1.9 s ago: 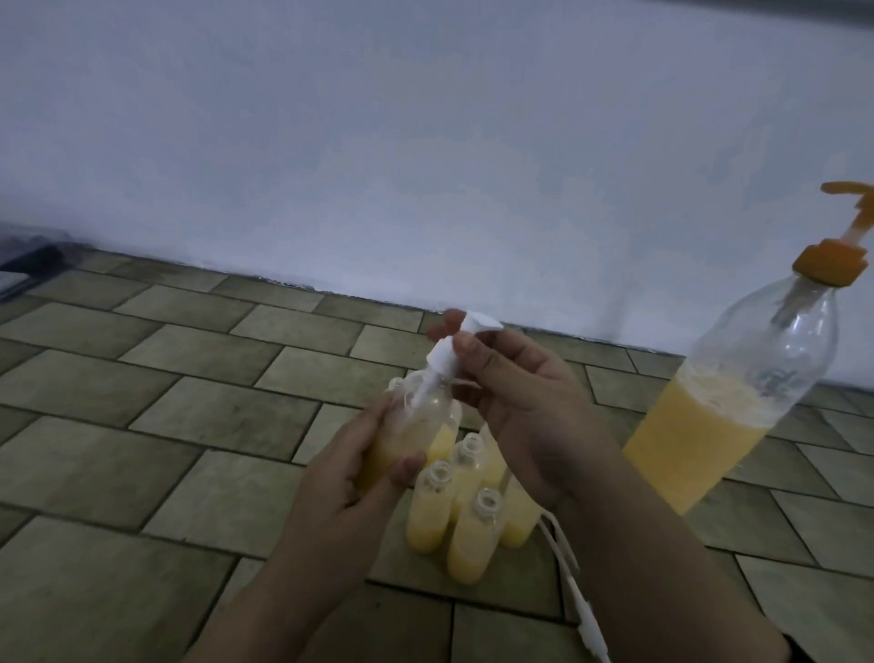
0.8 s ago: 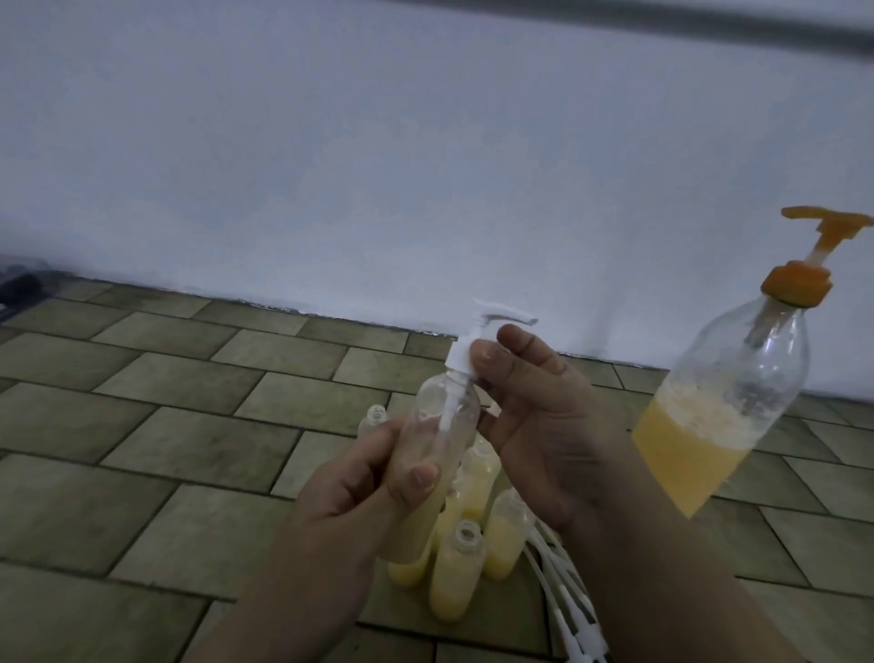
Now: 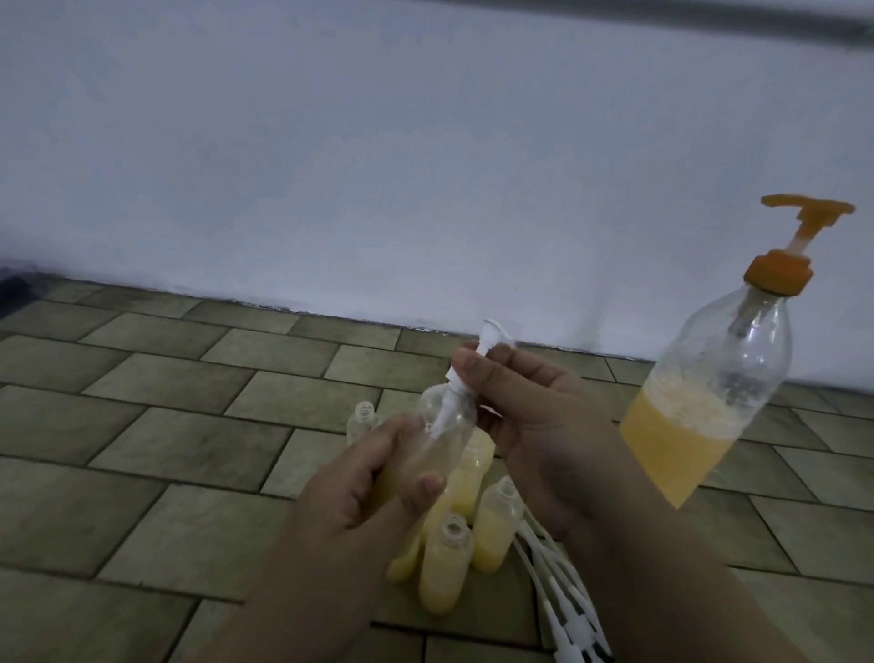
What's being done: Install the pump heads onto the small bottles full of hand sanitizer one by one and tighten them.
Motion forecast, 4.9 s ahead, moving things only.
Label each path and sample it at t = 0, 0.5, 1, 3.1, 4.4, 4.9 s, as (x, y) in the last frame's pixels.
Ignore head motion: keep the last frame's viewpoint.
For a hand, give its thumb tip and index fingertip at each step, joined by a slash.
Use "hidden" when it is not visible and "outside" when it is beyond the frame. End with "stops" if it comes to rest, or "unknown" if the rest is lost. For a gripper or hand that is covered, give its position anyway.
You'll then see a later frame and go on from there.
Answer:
small clear sanitizer bottle: (423, 458) (422, 463) (329, 544) (342, 535) stops
white pump head: (464, 372) (470, 386) (321, 498) (338, 490) stops
small clear sanitizer bottle: (361, 428) (361, 428) (361, 428) (346, 371) (449, 425) (452, 437)
left hand: (450, 491)/(441, 417) (453, 487)/(438, 403) (355, 549)/(332, 502) (371, 399)/(351, 344) (469, 424)/(478, 390) (451, 376)/(524, 429)
right hand: (460, 373)/(450, 373) (468, 385)/(464, 376) (632, 513)/(642, 486) unknown

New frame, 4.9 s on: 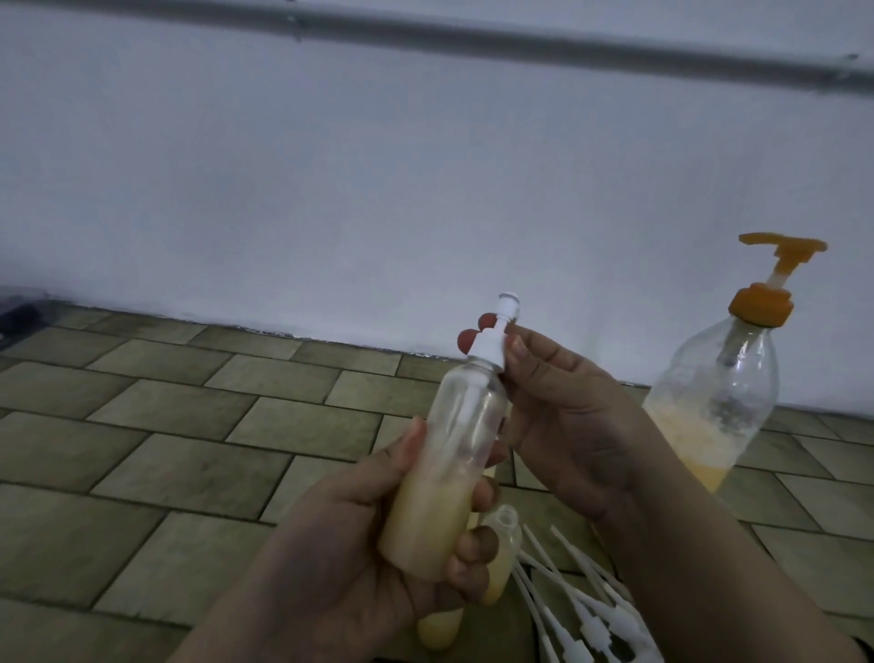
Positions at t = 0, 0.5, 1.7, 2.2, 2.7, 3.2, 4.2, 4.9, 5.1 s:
small clear sanitizer bottle: (445, 469) (440, 449) (307, 508) (321, 492) stops
white pump head: (489, 346) (483, 345) (303, 457) (320, 461) stops
small clear sanitizer bottle: (411, 479) (411, 479) (411, 479) (411, 479) (412, 482) (408, 483) (388, 395) (435, 400) (463, 425)
white pump head: hidden hidden hidden hidden (603, 632) (605, 601) (600, 326) (563, 299) (490, 335)
left hand: (445, 409)/(516, 460) (451, 446)/(480, 419) (327, 506)/(309, 473) (255, 445)/(263, 422) (405, 489)/(421, 439) (422, 488)/(432, 451) (434, 387)/(410, 340) (491, 398)/(466, 350) (494, 376)/(497, 365)
right hand: (504, 343)/(475, 331) (483, 335)/(471, 338) (681, 542)/(679, 500) unknown

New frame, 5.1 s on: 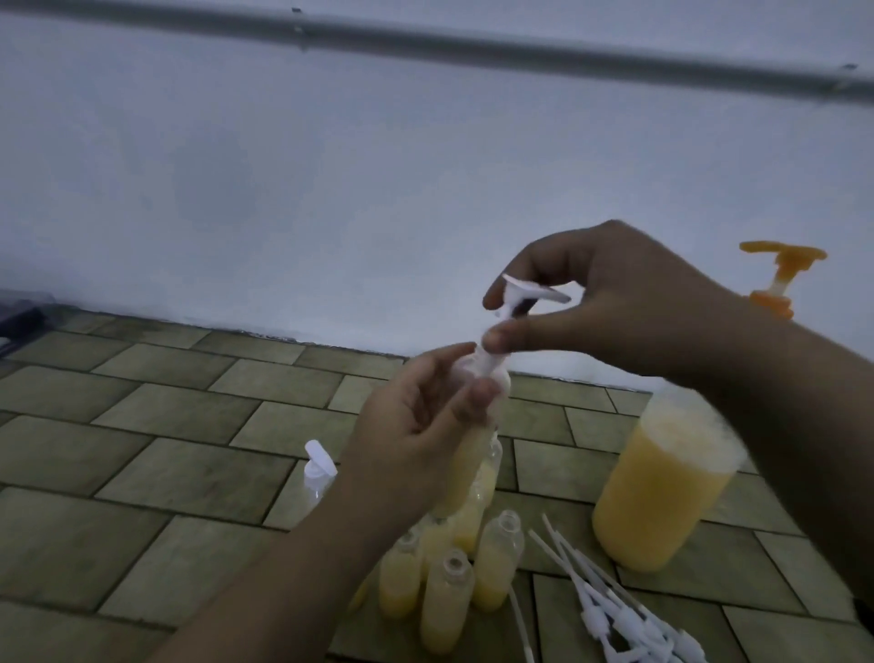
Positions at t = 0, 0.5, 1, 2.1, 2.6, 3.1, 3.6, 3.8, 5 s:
small clear sanitizer bottle: (467, 431) (470, 434) (475, 441) (485, 443) (484, 440) (427, 373) (376, 445) (378, 466) (387, 468)
white pump head: (493, 342) (498, 310) (495, 315) (524, 315) (525, 317) (443, 276) (402, 383) (403, 407) (403, 424)
left hand: (498, 382)/(500, 372) (471, 344)/(513, 390) (483, 342)/(516, 407) (488, 349)/(526, 409) (490, 347)/(519, 405) (452, 314)/(451, 327) (413, 411)/(410, 392) (404, 431)/(416, 418) outside/(400, 584)
right hand: (473, 348)/(483, 322) (493, 308)/(480, 313) (494, 314)/(473, 315) (507, 338)/(489, 327) (517, 340)/(491, 318) (592, 333)/(564, 281) (689, 489)/(653, 433) (634, 524)/(633, 499) unknown

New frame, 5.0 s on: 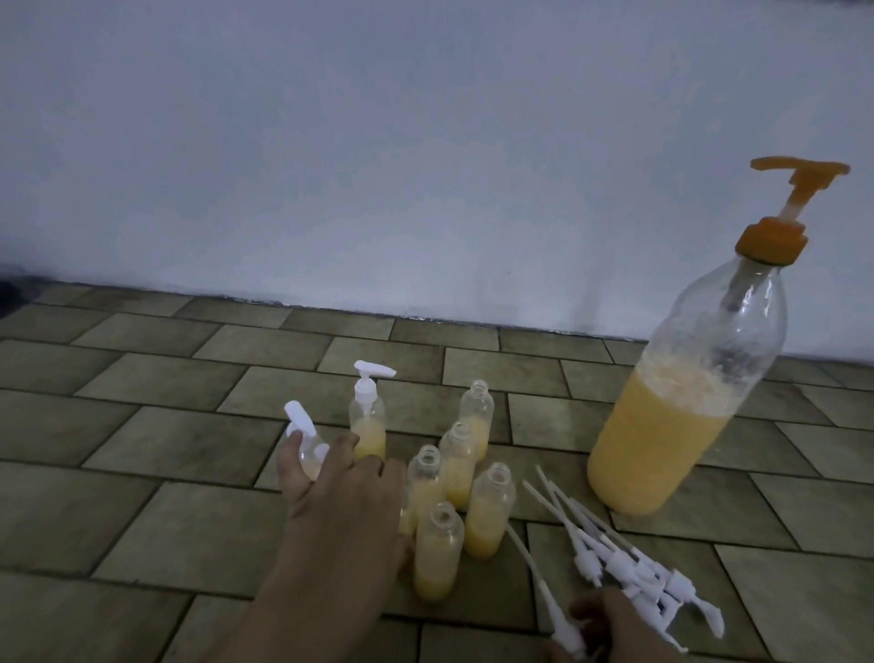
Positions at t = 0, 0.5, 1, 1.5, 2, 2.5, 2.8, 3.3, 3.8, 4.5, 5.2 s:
small clear sanitizer bottle: (403, 526) (400, 509) (397, 487) (428, 430) (419, 435) (465, 430) (442, 462) (452, 493) (456, 510) (441, 490) (411, 525)
white pump head: hidden hidden (662, 581) hidden hidden (494, 302) (461, 337) (476, 359) (482, 375) (470, 374) (420, 488)

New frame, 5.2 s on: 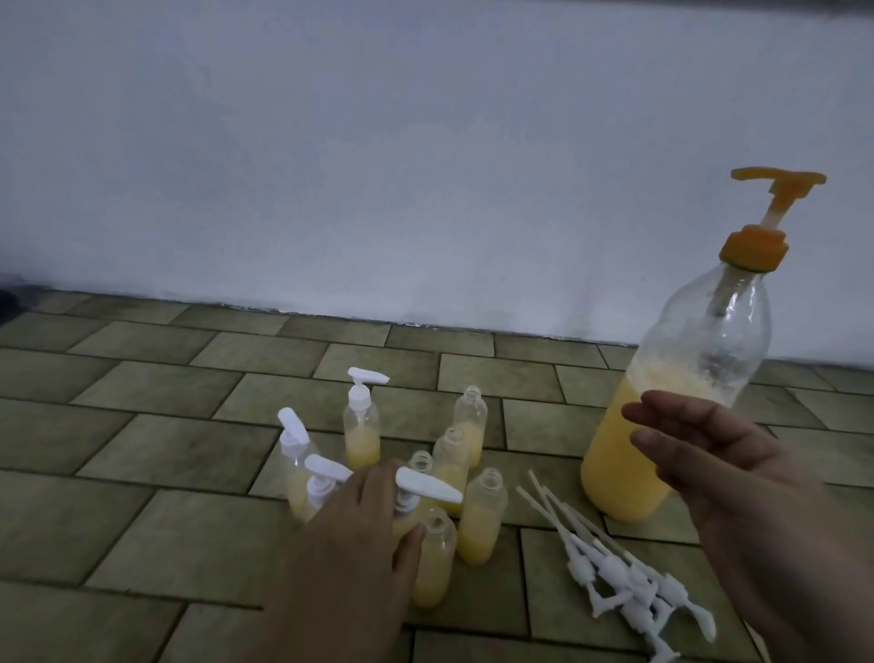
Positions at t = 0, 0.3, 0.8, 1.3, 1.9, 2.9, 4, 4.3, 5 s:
small clear sanitizer bottle: (402, 530) (398, 528) (377, 531) stops
white pump head: (408, 493) (401, 491) (379, 482) stops
small clear sanitizer bottle: (433, 561) (433, 561) (433, 561) (439, 556) (443, 553) (466, 540) (482, 523) (492, 527) (474, 518)
white pump head: hidden hidden hidden (599, 550) (585, 544) hidden (516, 407) (525, 411) (507, 401)
white pump head: (580, 569) (580, 569) (581, 566) (578, 567) (601, 567) (538, 559) stops
left hand: (425, 576)/(420, 495) (408, 574)/(397, 475) (405, 542)/(394, 462) (483, 600)/(428, 518) (472, 540)/(432, 473) (501, 569)/(481, 486) (531, 514)/(527, 461) (546, 518)/(542, 459) (523, 506)/(520, 475)
right hand: (683, 481)/(638, 394) (605, 487)/(622, 471) (557, 579)/(578, 569) (579, 639)/(594, 609) (566, 553)/(573, 534) unknown

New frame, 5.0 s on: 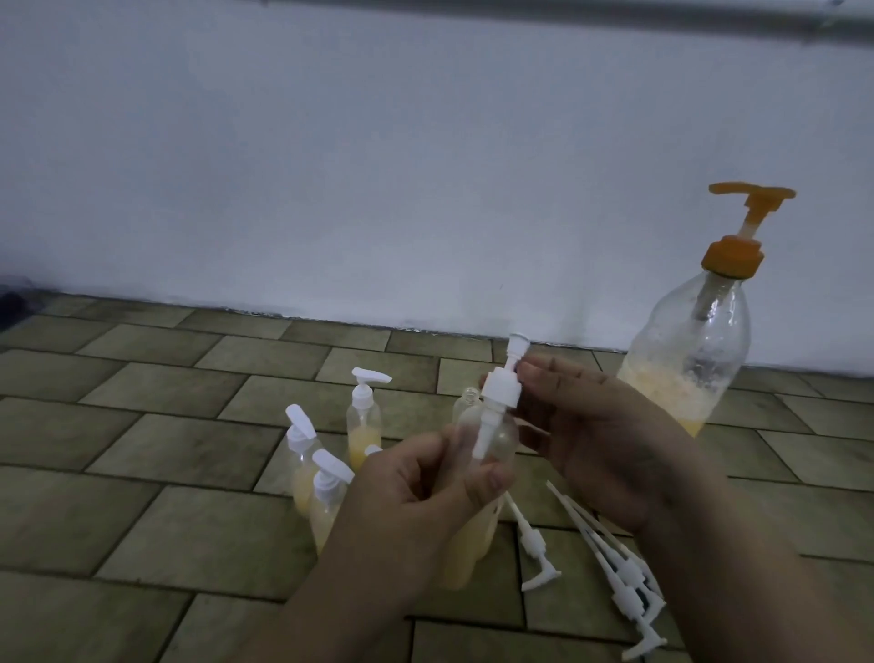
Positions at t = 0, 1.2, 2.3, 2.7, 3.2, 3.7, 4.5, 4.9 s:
small clear sanitizer bottle: (471, 495) (485, 560) (446, 533) stops
white pump head: (501, 387) (497, 511) (452, 492) stops
small clear sanitizer bottle: (424, 472) (424, 472) (412, 478) (407, 366) (403, 381) (409, 372) (448, 411) (449, 413)
white pump head: (533, 543) (533, 543) (530, 537) (530, 536) (605, 453) (642, 387) (569, 347) (490, 343)
left hand: (516, 486)/(514, 461) (408, 358)/(424, 350) (426, 458)/(410, 448) (418, 353)/(397, 338) (425, 353)/(438, 343) (459, 379)/(445, 332) (498, 430)/(495, 368) (496, 424)/(498, 367)
right hand: (513, 373)/(495, 378) (479, 533)/(485, 501) (440, 499)/(444, 436) (527, 513)/(541, 506) (586, 462)/(591, 448) (651, 418)/(626, 350) (583, 386)/(578, 284) (509, 363)/(498, 332)

